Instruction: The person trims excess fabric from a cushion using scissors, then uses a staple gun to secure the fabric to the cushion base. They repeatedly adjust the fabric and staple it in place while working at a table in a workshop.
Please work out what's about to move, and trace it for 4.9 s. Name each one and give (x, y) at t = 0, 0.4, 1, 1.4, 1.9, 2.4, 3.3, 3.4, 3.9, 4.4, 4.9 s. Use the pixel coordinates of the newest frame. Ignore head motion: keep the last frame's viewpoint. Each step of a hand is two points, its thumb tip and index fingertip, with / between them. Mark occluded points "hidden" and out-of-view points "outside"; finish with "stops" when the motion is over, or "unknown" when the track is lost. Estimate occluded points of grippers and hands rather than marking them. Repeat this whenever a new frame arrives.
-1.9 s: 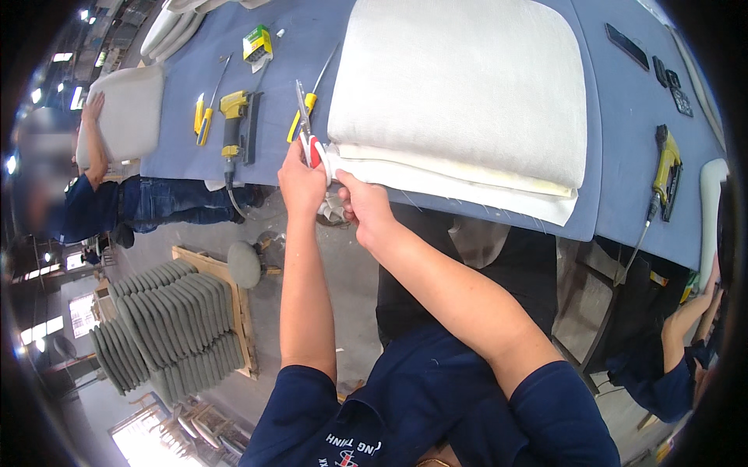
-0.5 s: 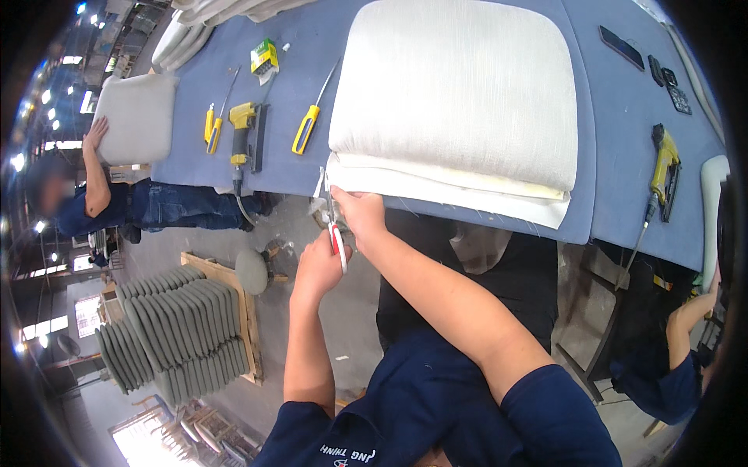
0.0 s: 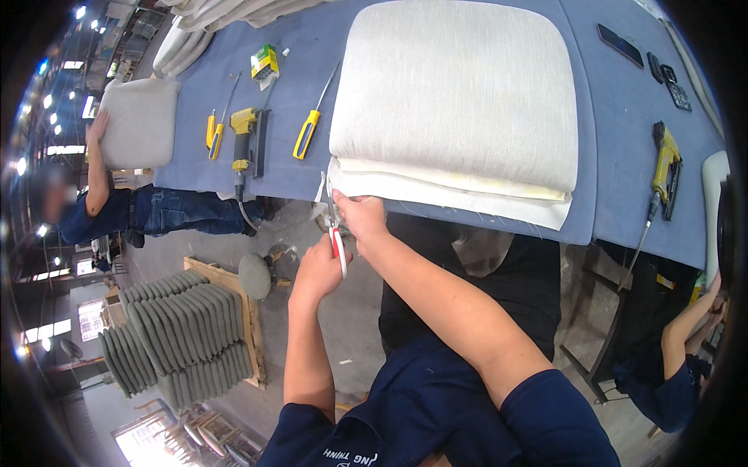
red and white scissors: (334, 226) (336, 227) (336, 222) (337, 221) (336, 216) (337, 212) (320, 216) (305, 203) (275, 205) stops
light grey fabric-covered cushion: (453, 107) (453, 107) (453, 107) (453, 107) (453, 107) (453, 107) (453, 107) (453, 107) (453, 107) (453, 107) (465, 97)
left hand: (348, 255)/(336, 252) (344, 255)/(336, 252) (340, 249)/(335, 246) (339, 248)/(335, 244) (338, 242)/(335, 237) (339, 234)/(334, 232) (335, 224)/(327, 235) (319, 210)/(308, 216) (321, 190)/(314, 182) (303, 215)/(286, 202) (347, 112)/(351, 113)
right hand: (332, 191)/(334, 197) (334, 192)/(334, 200) (335, 195)/(335, 204) (335, 193)/(335, 205) (335, 195)/(333, 206) (335, 195)/(335, 207) (335, 195)/(335, 203) (335, 193)/(334, 200) (494, 260)/(493, 251) (536, 260)/(535, 257) (540, 254)/(536, 251)

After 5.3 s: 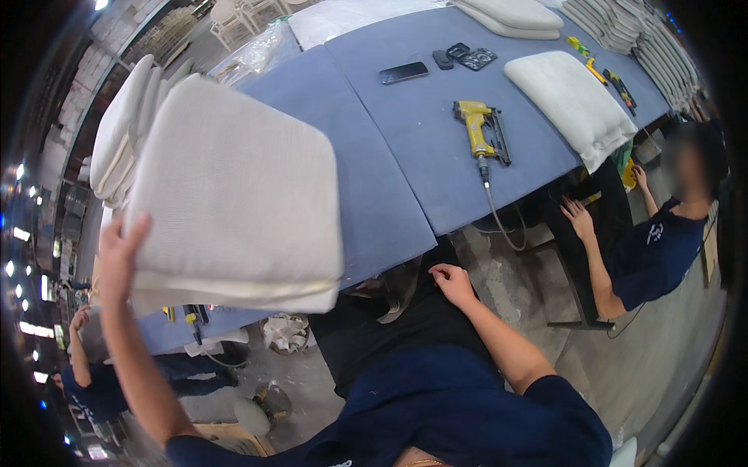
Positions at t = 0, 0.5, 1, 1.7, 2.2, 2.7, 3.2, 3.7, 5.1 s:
light grey fabric-covered cushion: (234, 196) (238, 194) (271, 219) (236, 219) (285, 211) (299, 231) (317, 233) (318, 237) (316, 241)
left hand: (150, 220)/(147, 228) (138, 202)/(100, 168) (110, 290)/(112, 265) (116, 277)/(128, 266) (262, 161)/(245, 106) (330, 135)/(347, 110) (337, 155)/(358, 130) (377, 160)/(358, 137) (379, 173)/(361, 152)
right hand: (434, 274)/(431, 272) (267, 257)/(247, 170) (335, 262)/(396, 170) (303, 151)/(348, 68) (325, 150)/(383, 74) (376, 175)/(378, 115) (400, 172)/(393, 156) (393, 163)/(394, 155) (428, 189)/(428, 176)

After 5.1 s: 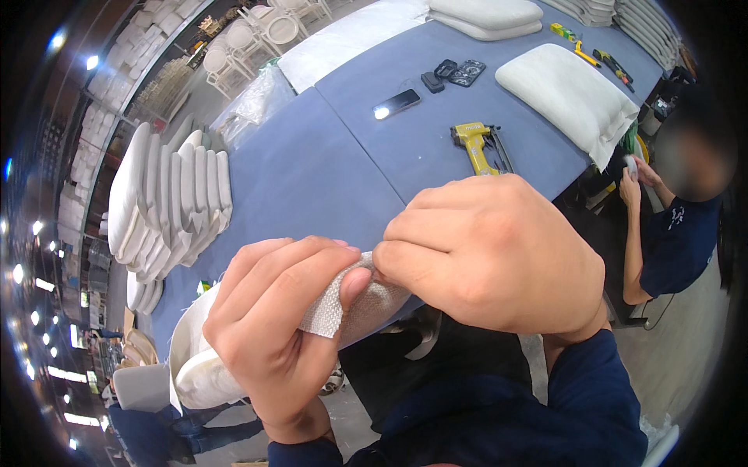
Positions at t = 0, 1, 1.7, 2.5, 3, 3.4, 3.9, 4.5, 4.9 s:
light grey fabric-covered cushion: (327, 313) (315, 284) (290, 288) (300, 306) (352, 325) (364, 333) (267, 322) (258, 262) (253, 258)
left hand: (364, 273)/(342, 256) (348, 331)/(332, 301) (349, 330)/(342, 316) (358, 358)/(372, 342) (380, 391)/(403, 381) (398, 407)/(415, 400) (314, 161)/(309, 143) (310, 159)/(317, 141) (295, 161)/(303, 151)
right hand: (420, 273)/(418, 261) (371, 286)/(354, 244) (368, 251)/(343, 243) (341, 320)/(349, 222) (372, 358)/(427, 251) (392, 373)/(437, 299) (301, 274)/(322, 170) (299, 198)/(336, 119) (295, 225)/(313, 205)

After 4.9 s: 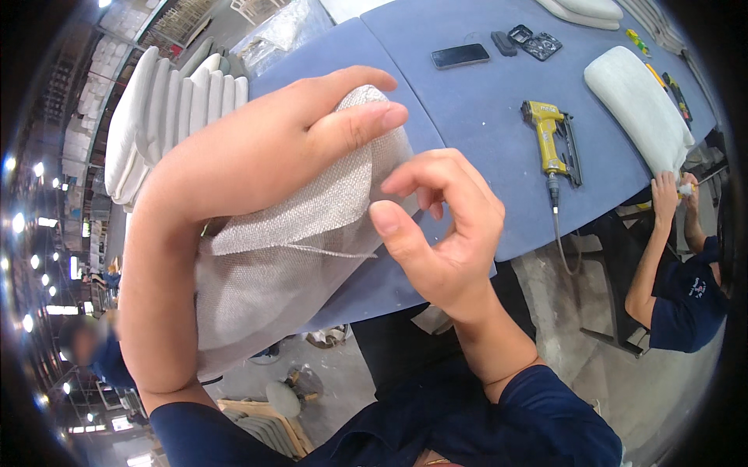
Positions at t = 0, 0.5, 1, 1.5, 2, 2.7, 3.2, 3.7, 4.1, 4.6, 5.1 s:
light grey fabric-covered cushion: (292, 251) (277, 272) (274, 212) (279, 194) (270, 214) (308, 176) (310, 200) (259, 249) (262, 287) (250, 300) (286, 259)
yellow-handled screwdriver: hidden hidden hidden hidden hidden (257, 280) (257, 280) hidden hidden hidden (373, 338)
left hand: (384, 114)/(381, 94) (391, 136)/(383, 114) (366, 144)/(359, 134) (356, 129)/(331, 123) (359, 89)/(323, 80) (471, 79)/(468, 49) (471, 110)/(467, 85) (415, 148)/(389, 112) (469, 206)/(423, 162) (454, 196)/(395, 152) (397, 142)/(349, 113)
right hand: (366, 212)/(398, 185) (324, 213)/(370, 241) (331, 169)/(343, 211) (336, 164)/(350, 180) (348, 202)/(350, 202) (376, 289)/(368, 279) (264, 318)/(246, 291) (265, 321)/(250, 297) (284, 344)/(267, 318) (299, 351)/(286, 327) (407, 334)/(394, 311)

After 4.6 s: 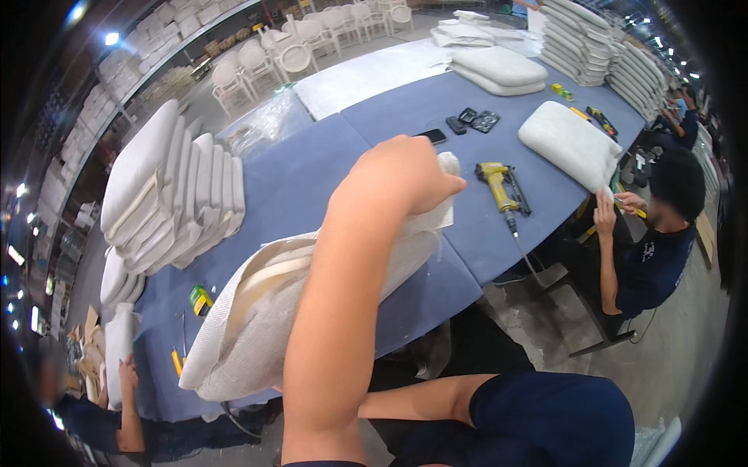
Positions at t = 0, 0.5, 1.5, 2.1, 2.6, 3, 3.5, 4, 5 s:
light grey fabric-covered cushion: (298, 298) (338, 256) (369, 245) (355, 249) (351, 255) (352, 252) (349, 251) (349, 252) (358, 254)
yellow-handled screwdriver: hidden (389, 369) (459, 362) (480, 352) (464, 351) (464, 352) (463, 352) (477, 321) (444, 74)
left hand: (459, 185)/(417, 177) (425, 163)/(385, 158) (406, 153)/(380, 163) (421, 158)/(384, 158) (421, 160)/(382, 162) (422, 161)/(383, 162) (421, 161)/(382, 162) (427, 165)/(390, 162) (440, 172)/(394, 173)
right hand: (308, 401)/(292, 376) (419, 360)/(403, 343) (460, 371)/(460, 352) (476, 380)/(463, 361) (449, 355)/(446, 360) (452, 361)/(447, 366) (450, 361)/(444, 365) (464, 327)/(460, 326) (428, 89)/(437, 61)

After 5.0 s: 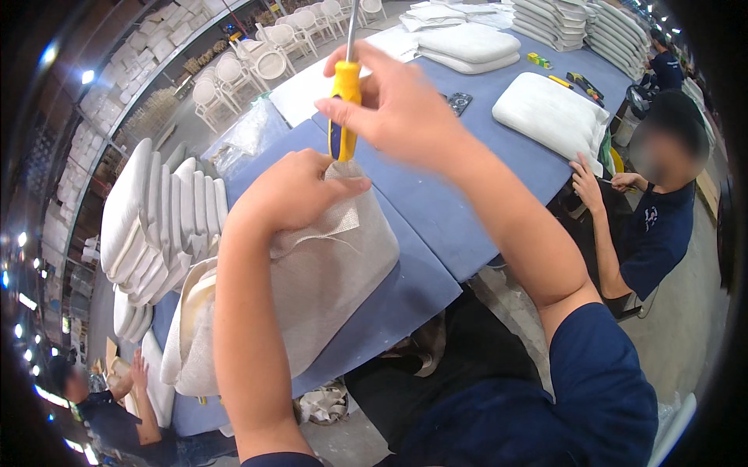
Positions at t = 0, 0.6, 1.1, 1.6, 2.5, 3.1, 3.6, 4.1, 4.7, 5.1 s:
light grey fabric-covered cushion: (298, 280) (301, 283) (304, 282) (299, 277) (305, 287) (298, 285) (270, 247) (275, 257) (280, 261) (288, 257)
yellow-handled screwdriver: (347, 79) (346, 77) (356, 83) (404, 76) (350, 91) (383, 86) (431, 217) (439, 211) (434, 217) (436, 217)
left hand: (366, 185)/(327, 192) (371, 188)/(329, 193) (374, 187)/(332, 192) (370, 187)/(326, 189) (373, 186)/(330, 190) (357, 185)/(319, 183) (257, 157)/(251, 178) (244, 155)/(236, 169) (315, 161)/(289, 168) (336, 166)/(303, 176)
right hand: (323, 106)/(336, 68) (329, 106)/(340, 71) (345, 92)/(358, 69) (349, 115)/(369, 70) (336, 112)/(346, 90) (371, 103)/(380, 90) (441, 235)/(443, 216) (439, 230)/(444, 219) (444, 226)/(446, 219) (451, 213)/(452, 207)

